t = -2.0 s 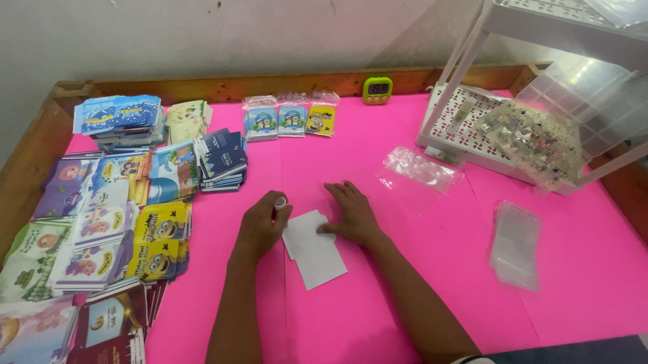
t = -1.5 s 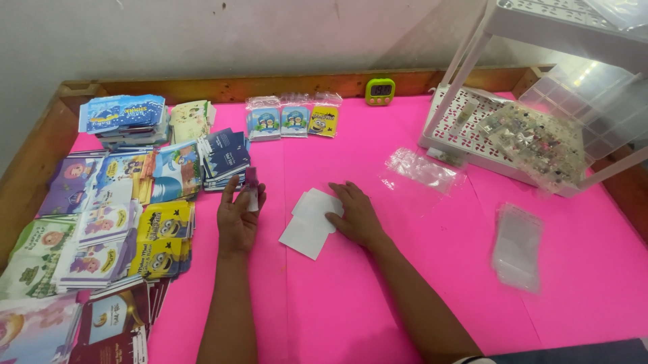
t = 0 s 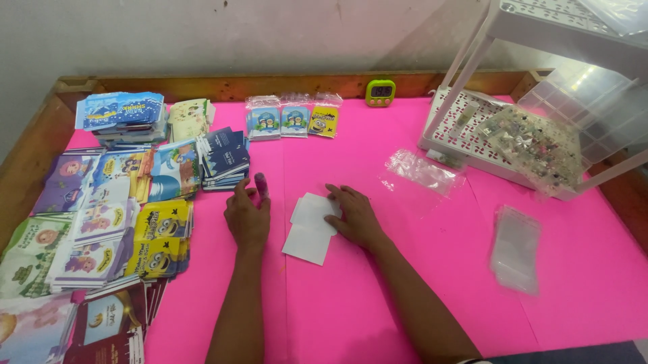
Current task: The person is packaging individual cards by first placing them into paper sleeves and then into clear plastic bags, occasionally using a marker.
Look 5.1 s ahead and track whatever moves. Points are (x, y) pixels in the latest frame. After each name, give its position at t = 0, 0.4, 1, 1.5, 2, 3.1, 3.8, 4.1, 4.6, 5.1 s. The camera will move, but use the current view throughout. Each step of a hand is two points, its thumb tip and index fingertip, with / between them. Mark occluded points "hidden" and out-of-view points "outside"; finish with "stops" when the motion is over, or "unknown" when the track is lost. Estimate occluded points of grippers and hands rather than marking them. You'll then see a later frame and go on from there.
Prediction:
left hand: (266, 201)/(250, 183) (295, 209)/(287, 211) (301, 217)/(292, 210) (311, 216)/(310, 194) (325, 220)/(313, 201) (300, 216)/(305, 206) (288, 234)/(293, 230) (288, 231)/(292, 230) (293, 217)/(292, 217) (299, 211)/(296, 212)
right hand: (329, 217)/(328, 186) (327, 217)/(328, 187) (327, 216)/(327, 186) (326, 217)/(321, 208) (327, 218)/(323, 209) (328, 218)/(319, 209) (302, 248)/(318, 209) (331, 211)/(332, 194) (330, 215)/(328, 207) (338, 211)/(335, 192)

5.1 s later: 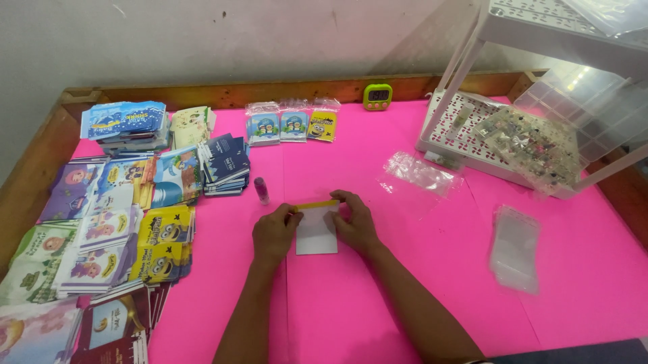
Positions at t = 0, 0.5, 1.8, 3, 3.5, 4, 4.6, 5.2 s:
clear plastic bag: (408, 197) (408, 197) (408, 197) (408, 197) (408, 197) (408, 197) (384, 201) (336, 188)
left hand: (298, 214)/(296, 216) (296, 218)/(301, 218) (339, 225)/(333, 201) (329, 228)/(324, 212) (316, 225)/(319, 208) (312, 228)/(317, 199) (300, 220)/(307, 199) (302, 213)/(307, 210)
right hand: (336, 214)/(334, 195) (346, 215)/(331, 208) (325, 232)/(321, 229) (334, 212)/(334, 210) (325, 223)/(330, 211) (327, 216)/(329, 204) (356, 212)/(356, 191) (335, 203)/(333, 205)

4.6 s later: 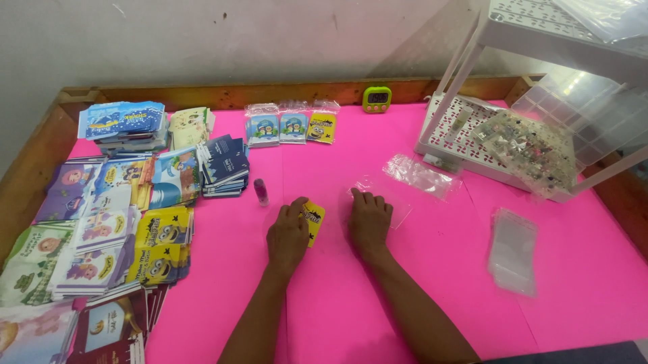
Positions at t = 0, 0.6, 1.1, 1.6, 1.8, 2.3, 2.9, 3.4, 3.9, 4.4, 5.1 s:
yellow Minion paper envelope: (311, 222) (307, 220) (310, 223) (315, 224) (315, 224) (318, 227) (314, 224) (316, 227) (316, 229) (308, 201) (306, 199)
clear plastic bag: (383, 203) (335, 190) (312, 202) (327, 218) (328, 216) (330, 220) (328, 224) (340, 230) (346, 238) (343, 237) (340, 242)
left hand: (299, 222)/(305, 201) (301, 215)/(306, 212) (304, 206)/(307, 217) (310, 214)/(309, 217) (311, 215)/(310, 219) (313, 220)/(313, 220) (318, 219)/(313, 218) (316, 214)/(312, 223) (319, 216)/(314, 226) (298, 214)/(301, 196) (301, 211)/(282, 187)
right hand: (354, 214)/(355, 193) (334, 205)/(332, 207) (329, 213)/(327, 223) (345, 200)/(353, 179) (338, 209)/(344, 185) (347, 200)/(360, 181) (332, 212)/(327, 209) (330, 220)/(326, 216) (331, 227)/(328, 221) (333, 224)/(330, 213) (329, 233)/(325, 222)

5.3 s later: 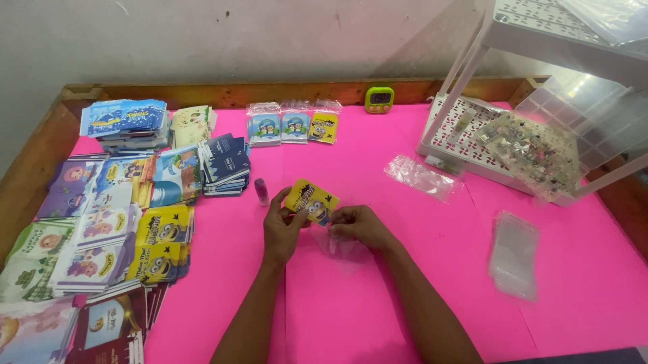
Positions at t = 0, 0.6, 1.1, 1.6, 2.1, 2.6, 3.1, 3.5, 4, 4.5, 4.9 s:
yellow Minion paper envelope: (311, 202) (312, 208) (313, 208) (320, 210) (323, 217) (322, 220) (327, 224) (332, 234) (335, 242) stops
left hand: (305, 211)/(290, 187) (304, 213)/(296, 187) (302, 213)/(295, 188) (319, 223)/(306, 190) (308, 217)/(310, 194) (303, 212)/(312, 193) (311, 216)/(315, 200) (325, 228)/(322, 205) (324, 224)/(322, 219) stops
right hand: (329, 233)/(327, 223) (335, 218)/(334, 216) (332, 219)/(330, 212) (333, 214)/(331, 208) (331, 230)/(327, 205) (330, 233)/(324, 210) (330, 231)/(323, 206) (334, 227)/(328, 203) (331, 227)/(330, 215) (333, 236)/(327, 207) (336, 237)/(329, 209)

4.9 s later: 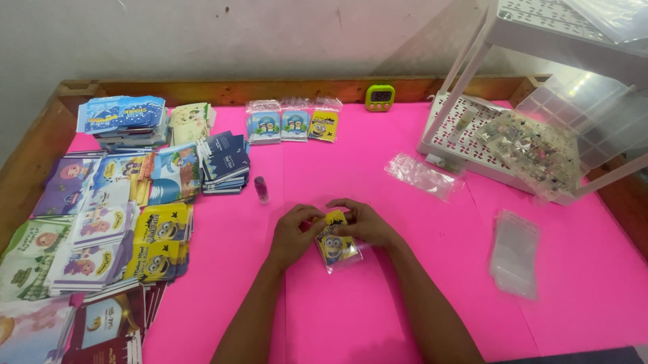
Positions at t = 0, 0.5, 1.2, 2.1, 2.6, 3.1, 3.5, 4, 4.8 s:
yellow Minion paper envelope: (337, 239) (338, 238) (341, 242) (341, 241) (335, 203) (329, 122) (321, 119) stops
clear plastic bag: (339, 242) (340, 242) (343, 241) (342, 241) (335, 203) (326, 117) (318, 113) (316, 116) (318, 118)
left hand: (326, 222)/(324, 216) (326, 222)/(324, 215) (326, 224)/(323, 220) (326, 226)/(325, 221) (313, 212)/(304, 193) (320, 215)/(323, 211) (315, 217)/(320, 211) (315, 218)/(321, 213) (206, 207)/(180, 185)
right hand: (336, 234)/(329, 207) (336, 232)/(330, 207) (334, 233)/(328, 206) (335, 231)/(330, 206) (347, 203)/(351, 197) (336, 134)/(344, 120) (314, 136)/(330, 116) (317, 143)/(331, 120) (343, 198)/(350, 185)

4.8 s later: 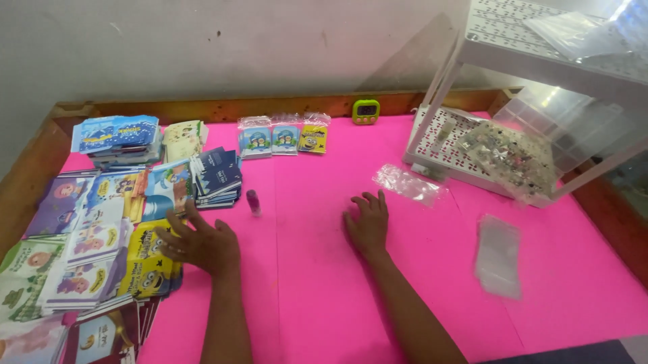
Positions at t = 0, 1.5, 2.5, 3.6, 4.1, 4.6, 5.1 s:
purple glue stick: (253, 202) (253, 202) (253, 202) (291, 210) (301, 207) (302, 215) (304, 218)
yellow Minion paper envelope: (150, 259) (232, 223) (309, 250) (317, 244) stops
left hand: (212, 223)/(187, 203) (212, 211)/(208, 209) (269, 206)/(237, 195) (299, 215)/(285, 203) (302, 213)/(296, 197) (302, 219)/(302, 204) (308, 221)/(301, 210)
right hand: (347, 214)/(353, 201) (359, 214)/(364, 206) (332, 235)/(330, 223) (339, 234)/(325, 232) (328, 241)/(325, 234) (327, 241)/(325, 234) (328, 240)/(341, 215)

